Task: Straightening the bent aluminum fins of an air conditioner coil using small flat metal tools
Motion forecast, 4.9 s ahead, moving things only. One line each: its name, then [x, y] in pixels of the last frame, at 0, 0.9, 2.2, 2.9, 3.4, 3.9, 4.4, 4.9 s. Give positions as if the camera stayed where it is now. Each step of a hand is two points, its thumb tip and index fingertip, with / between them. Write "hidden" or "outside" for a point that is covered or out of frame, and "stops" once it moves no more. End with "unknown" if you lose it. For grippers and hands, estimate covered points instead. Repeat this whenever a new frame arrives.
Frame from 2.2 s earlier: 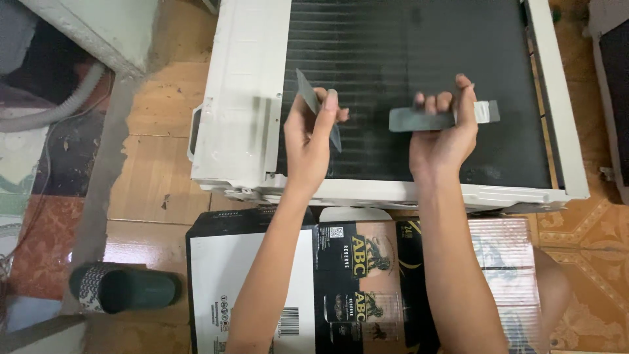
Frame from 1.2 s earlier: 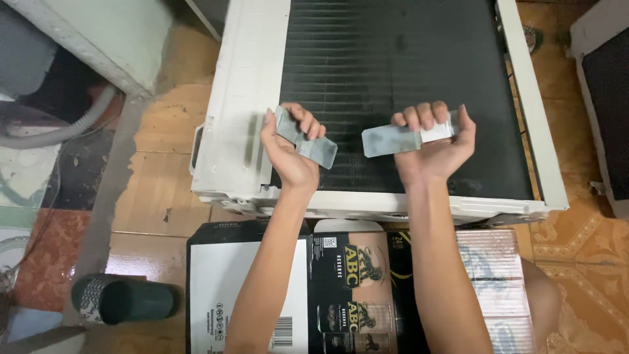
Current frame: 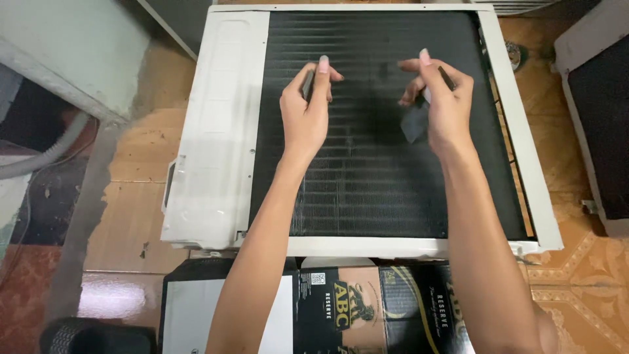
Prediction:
plain gray flat metal blade: [308, 87] [294, 104] [329, 101] [331, 101] [332, 102] stops
gray flat metal blade with white tape: [428, 103] [431, 96] [408, 105] [402, 107] [406, 106] [397, 112] [389, 117] [387, 118]
left hand: [324, 64]/[340, 85] [306, 116]/[295, 123] [340, 111]/[338, 105] [346, 108]/[340, 104] [342, 115]/[340, 109] [343, 119]/[342, 111] [342, 120]/[343, 111] [348, 112]/[330, 126]
right hand: [426, 55]/[402, 65] [408, 94]/[426, 89] [385, 106]/[387, 99] [379, 106]/[384, 99] [384, 105]/[384, 100] [373, 115]/[374, 108] [367, 122]/[367, 115] [370, 123]/[368, 117]

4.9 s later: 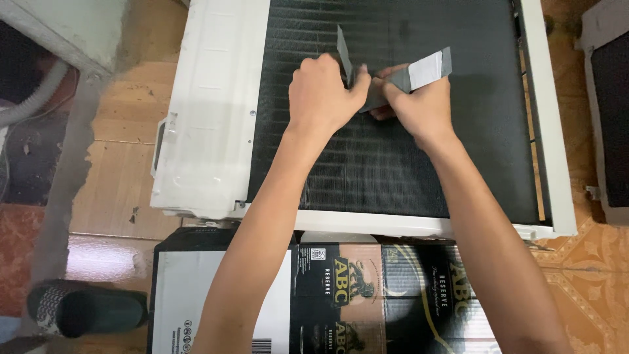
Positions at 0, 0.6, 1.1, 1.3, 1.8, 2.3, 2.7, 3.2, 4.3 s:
gray flat metal blade with white tape: [404, 81] [395, 77] [396, 81] [398, 83] [403, 79] [424, 71] [419, 73] [406, 81] [402, 80]
left hand: [361, 72]/[339, 88] [356, 77]/[341, 88] [355, 77]/[339, 91] [353, 72]/[343, 100] [354, 74]/[344, 88] [350, 67]/[337, 88] [352, 70]/[341, 92] stops
right hand: [384, 86]/[382, 80] [376, 84]/[384, 75] [373, 84]/[371, 85] [374, 81]/[372, 85] [375, 79]/[372, 79] [402, 67]/[403, 64] [394, 71]/[397, 70] [381, 84]/[379, 82] [377, 82]/[377, 81]

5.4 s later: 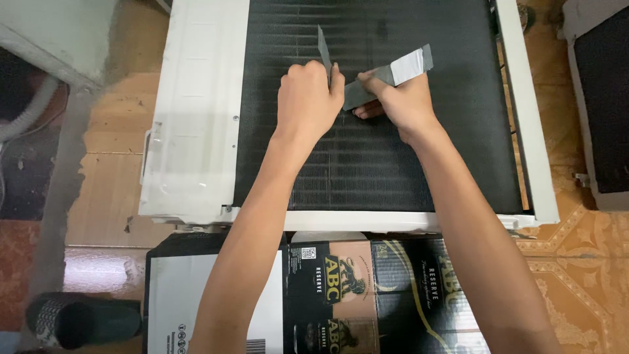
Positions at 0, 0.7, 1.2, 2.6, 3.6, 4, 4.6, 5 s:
gray flat metal blade with white tape: [387, 78] [386, 77] [379, 76] [426, 56] [405, 70] [400, 72] stops
right hand: [364, 81]/[363, 80] [365, 83]/[363, 82] [364, 84]/[364, 84] [402, 50]/[409, 46] [381, 69]/[381, 62] [375, 72]/[376, 66] [373, 73]/[374, 70] [372, 74]/[374, 72]

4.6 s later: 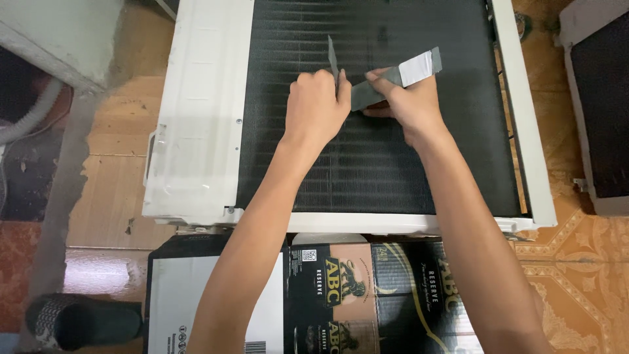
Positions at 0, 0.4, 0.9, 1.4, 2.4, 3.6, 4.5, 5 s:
plain gray flat metal blade: [334, 70] [331, 68] [331, 68] [332, 69] [347, 68] [338, 74] [341, 78] [344, 79]
gray flat metal blade with white tape: [396, 79] [396, 79] [396, 78] [396, 79] [404, 77] [408, 75] [400, 79] [393, 83]
left hand: [340, 78]/[332, 100] [339, 74]/[329, 101] [338, 76]/[329, 100] [339, 76]/[331, 100] [348, 82]/[342, 94] [344, 82]/[340, 92] [346, 87]/[337, 104] [351, 87]/[338, 106]
right hand: [373, 78]/[373, 75] [372, 79]/[374, 77] [373, 78]/[375, 75] [372, 79]/[373, 76] [379, 77]/[382, 74] [384, 74]/[385, 72] [384, 87]/[376, 81] [376, 94]/[371, 87]

